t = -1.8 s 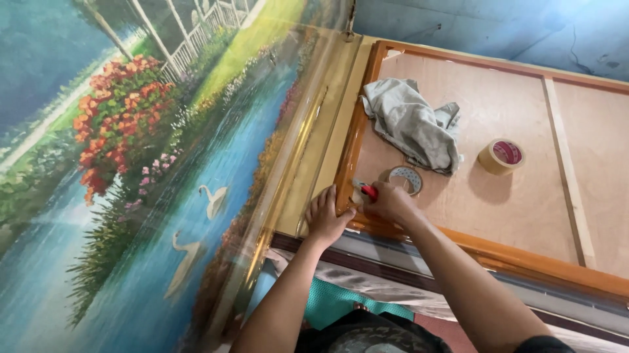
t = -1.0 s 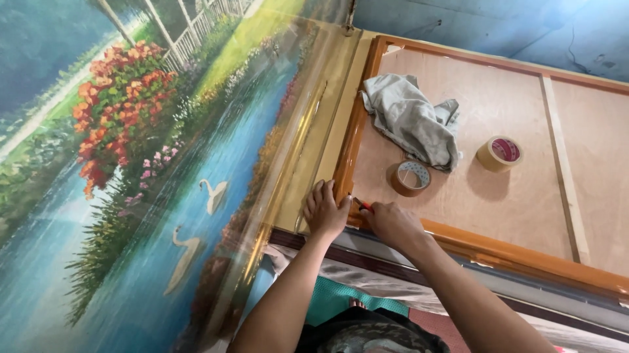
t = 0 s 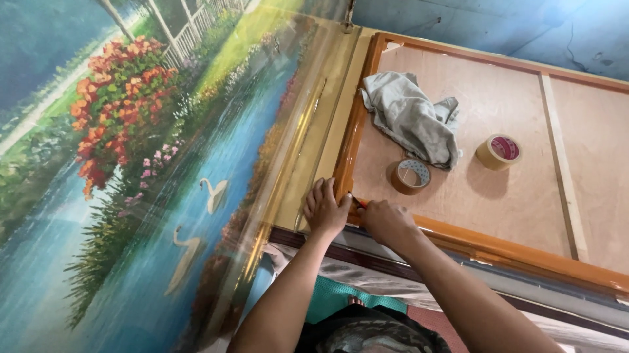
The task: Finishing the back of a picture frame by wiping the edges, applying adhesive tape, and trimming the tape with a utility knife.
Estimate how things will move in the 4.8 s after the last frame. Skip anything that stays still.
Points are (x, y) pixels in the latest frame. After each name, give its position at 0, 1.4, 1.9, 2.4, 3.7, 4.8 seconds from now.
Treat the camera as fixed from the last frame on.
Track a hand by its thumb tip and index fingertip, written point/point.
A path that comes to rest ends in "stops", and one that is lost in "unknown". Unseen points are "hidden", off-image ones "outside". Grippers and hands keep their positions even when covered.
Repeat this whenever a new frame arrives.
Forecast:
red utility knife: (363, 206) (395, 213) (415, 228) (389, 234) (375, 232) (602, 303)
left hand: (347, 194)/(333, 179) (354, 224)/(352, 205) (365, 231)/(368, 205) (359, 226)/(368, 199) (360, 223)/(371, 197) (510, 292)/(513, 247)
right hand: (365, 217)/(376, 215) (386, 215)/(394, 229) (411, 201)/(393, 213) (386, 209)/(376, 222) (373, 209)/(367, 222) (595, 284)/(564, 279)

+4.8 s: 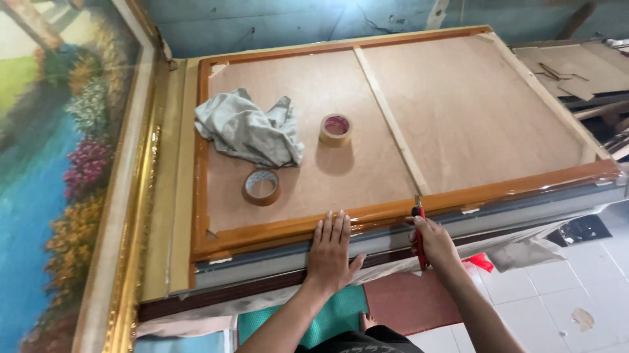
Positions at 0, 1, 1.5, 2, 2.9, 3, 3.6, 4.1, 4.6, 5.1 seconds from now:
red utility knife: (420, 233) (471, 217) (457, 215) (437, 200) (453, 165) (443, 159) stops
light grey cloth rag: (250, 129) (250, 129) (250, 129) (250, 129) (250, 129) (250, 129) (250, 129) (402, 134) (387, 270) (426, 268)
left hand: (365, 255)/(349, 217) (419, 216)/(415, 213) (414, 217)/(421, 209) (422, 211)/(429, 200) (422, 212)/(425, 199) (423, 208)/(424, 198) (343, 223)/(323, 203) (284, 244)/(281, 226) (328, 262)/(322, 224) (344, 244)/(326, 218)
right hand: (419, 217)/(403, 222) (469, 208)/(466, 228) (456, 206)/(453, 224) (445, 201)/(452, 223) (456, 165)/(459, 175) (448, 162)/(453, 164) (316, 162)/(314, 142) (446, 92)/(439, 59) (339, 242)/(334, 226) (397, 221)/(394, 208)

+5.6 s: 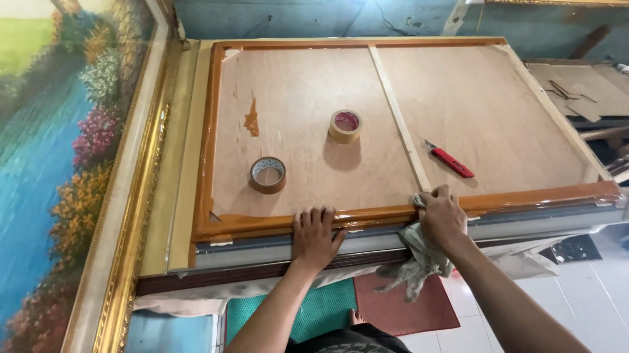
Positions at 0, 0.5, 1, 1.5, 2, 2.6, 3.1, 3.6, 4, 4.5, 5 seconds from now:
light grey cloth rag: (421, 255) (340, 252) (300, 269) (274, 267) (271, 264) (322, 254) (396, 256) (464, 250) (481, 243) (475, 245) (430, 253)
left hand: (345, 234)/(333, 211) (235, 249)/(210, 220) (223, 241)/(185, 217) (222, 239)/(182, 215) (221, 241)/(182, 214) (226, 239)/(185, 214) (289, 246)/(272, 216) (424, 240)/(415, 205) (439, 232)/(433, 202) (455, 231)/(448, 206) (421, 211)/(437, 203)
right hand: (419, 213)/(419, 201) (282, 237)/(272, 222) (277, 236)/(273, 217) (236, 230)/(234, 218) (227, 227)/(231, 218) (265, 223)/(268, 216) (404, 206)/(399, 202) (475, 220)/(468, 201) (453, 218)/(435, 197) (445, 201)/(433, 201) (444, 156)/(452, 151)

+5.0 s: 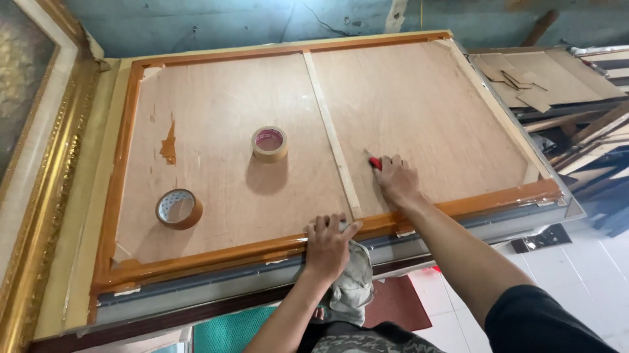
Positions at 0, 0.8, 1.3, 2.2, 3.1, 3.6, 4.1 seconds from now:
red utility knife: (377, 164) (374, 231) (384, 238) (573, 193) (543, 192) (557, 195) (554, 202)
light grey cloth rag: (352, 282) (350, 282) (354, 283) (531, 252) (541, 246) (531, 246) (543, 239)
left hand: (341, 237)/(357, 227) (346, 239)/(356, 224) (345, 235)/(359, 225) (529, 220)/(548, 204) (535, 218)/(550, 203) (530, 217)/(549, 203) (531, 208)/(555, 189)
right hand: (373, 170)/(383, 164) (371, 237)/(379, 242) (381, 247)/(389, 258) (583, 195)/(573, 198) (557, 194)/(552, 201) (570, 188)/(563, 206) (566, 181)/(548, 196)

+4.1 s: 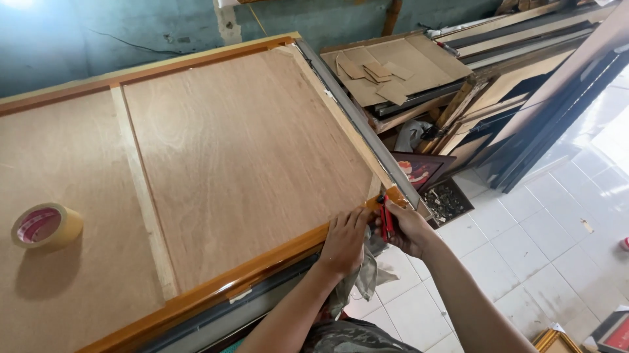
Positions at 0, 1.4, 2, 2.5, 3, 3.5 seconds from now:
red utility knife: (386, 218) (404, 234) (409, 205) (405, 197) (403, 193) (343, 181)
light grey cloth rag: (364, 275) (372, 271) (370, 275) (375, 274) (375, 274) (384, 270)
left hand: (351, 239)/(370, 213) (368, 225)/(372, 204) (367, 226)/(385, 201) (368, 224)/(389, 197) (368, 223)/(387, 196) (356, 241)/(369, 221)
right hand: (387, 198)/(376, 216) (402, 215)/(391, 228) (407, 200)/(406, 215) (410, 199)/(410, 213) (407, 201)/(419, 215) (347, 189)/(343, 175)

